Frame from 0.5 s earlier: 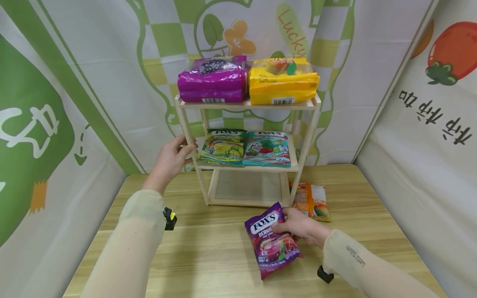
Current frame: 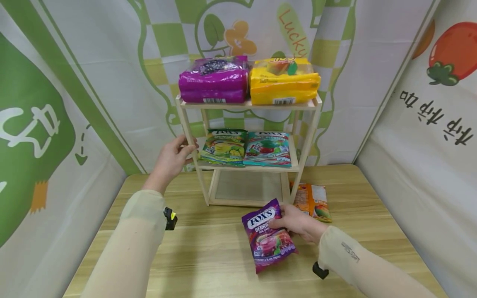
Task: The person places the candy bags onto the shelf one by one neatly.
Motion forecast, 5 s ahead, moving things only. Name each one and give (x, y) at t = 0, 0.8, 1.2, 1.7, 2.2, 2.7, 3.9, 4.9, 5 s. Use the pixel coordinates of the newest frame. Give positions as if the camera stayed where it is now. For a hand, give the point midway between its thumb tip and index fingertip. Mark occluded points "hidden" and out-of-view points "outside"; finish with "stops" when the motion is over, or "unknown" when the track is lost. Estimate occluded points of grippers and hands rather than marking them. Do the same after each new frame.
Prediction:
purple Fox's berries candy bag: (268, 236) (260, 228) (259, 224) (256, 219) (254, 217) (253, 215) (246, 209) (241, 206) (241, 204)
right hand: (262, 215) (254, 210) (253, 207) (251, 203) (251, 201) (251, 200) (248, 192) stops

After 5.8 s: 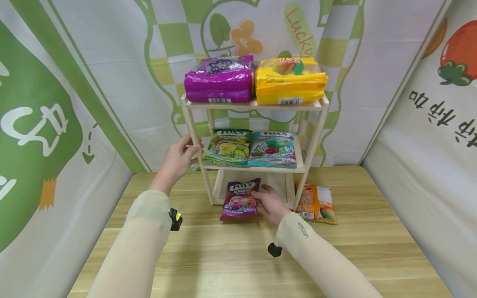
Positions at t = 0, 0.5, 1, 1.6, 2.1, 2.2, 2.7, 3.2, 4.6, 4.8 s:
purple Fox's berries candy bag: (241, 199) (239, 199) (238, 199) (237, 197) (237, 196) (237, 195) (236, 193) (235, 191) stops
right hand: (251, 187) (237, 193) (234, 203) (237, 204) (237, 203) (237, 203) (238, 202) (238, 202) (240, 198) (241, 199)

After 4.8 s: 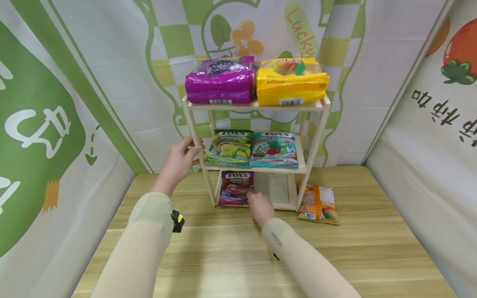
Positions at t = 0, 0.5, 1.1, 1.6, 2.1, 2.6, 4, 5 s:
right hand: (243, 199) (243, 200) (246, 204) (252, 210) (273, 211) (304, 206) (317, 205) (319, 204)

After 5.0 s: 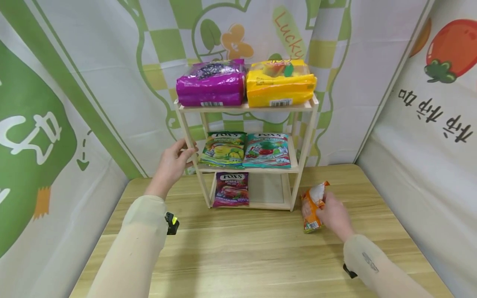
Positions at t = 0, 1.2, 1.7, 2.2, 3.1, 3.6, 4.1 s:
orange Fox's fruits candy bag: (315, 207) (298, 216) (296, 227) (299, 235) (296, 240) stops
right hand: (313, 202) (296, 224) (284, 235) (278, 242) (292, 225) (297, 224) (294, 229)

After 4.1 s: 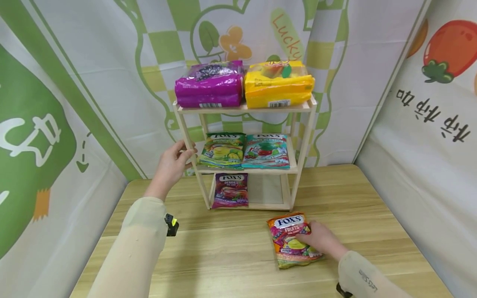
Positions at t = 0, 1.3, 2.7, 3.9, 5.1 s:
orange Fox's fruits candy bag: (294, 240) (279, 227) (267, 206) (265, 195) (263, 191)
left hand: (190, 148) (190, 148) (190, 147) (190, 148) (180, 164)
right hand: (293, 229) (282, 215) (274, 198) (269, 205) (269, 204)

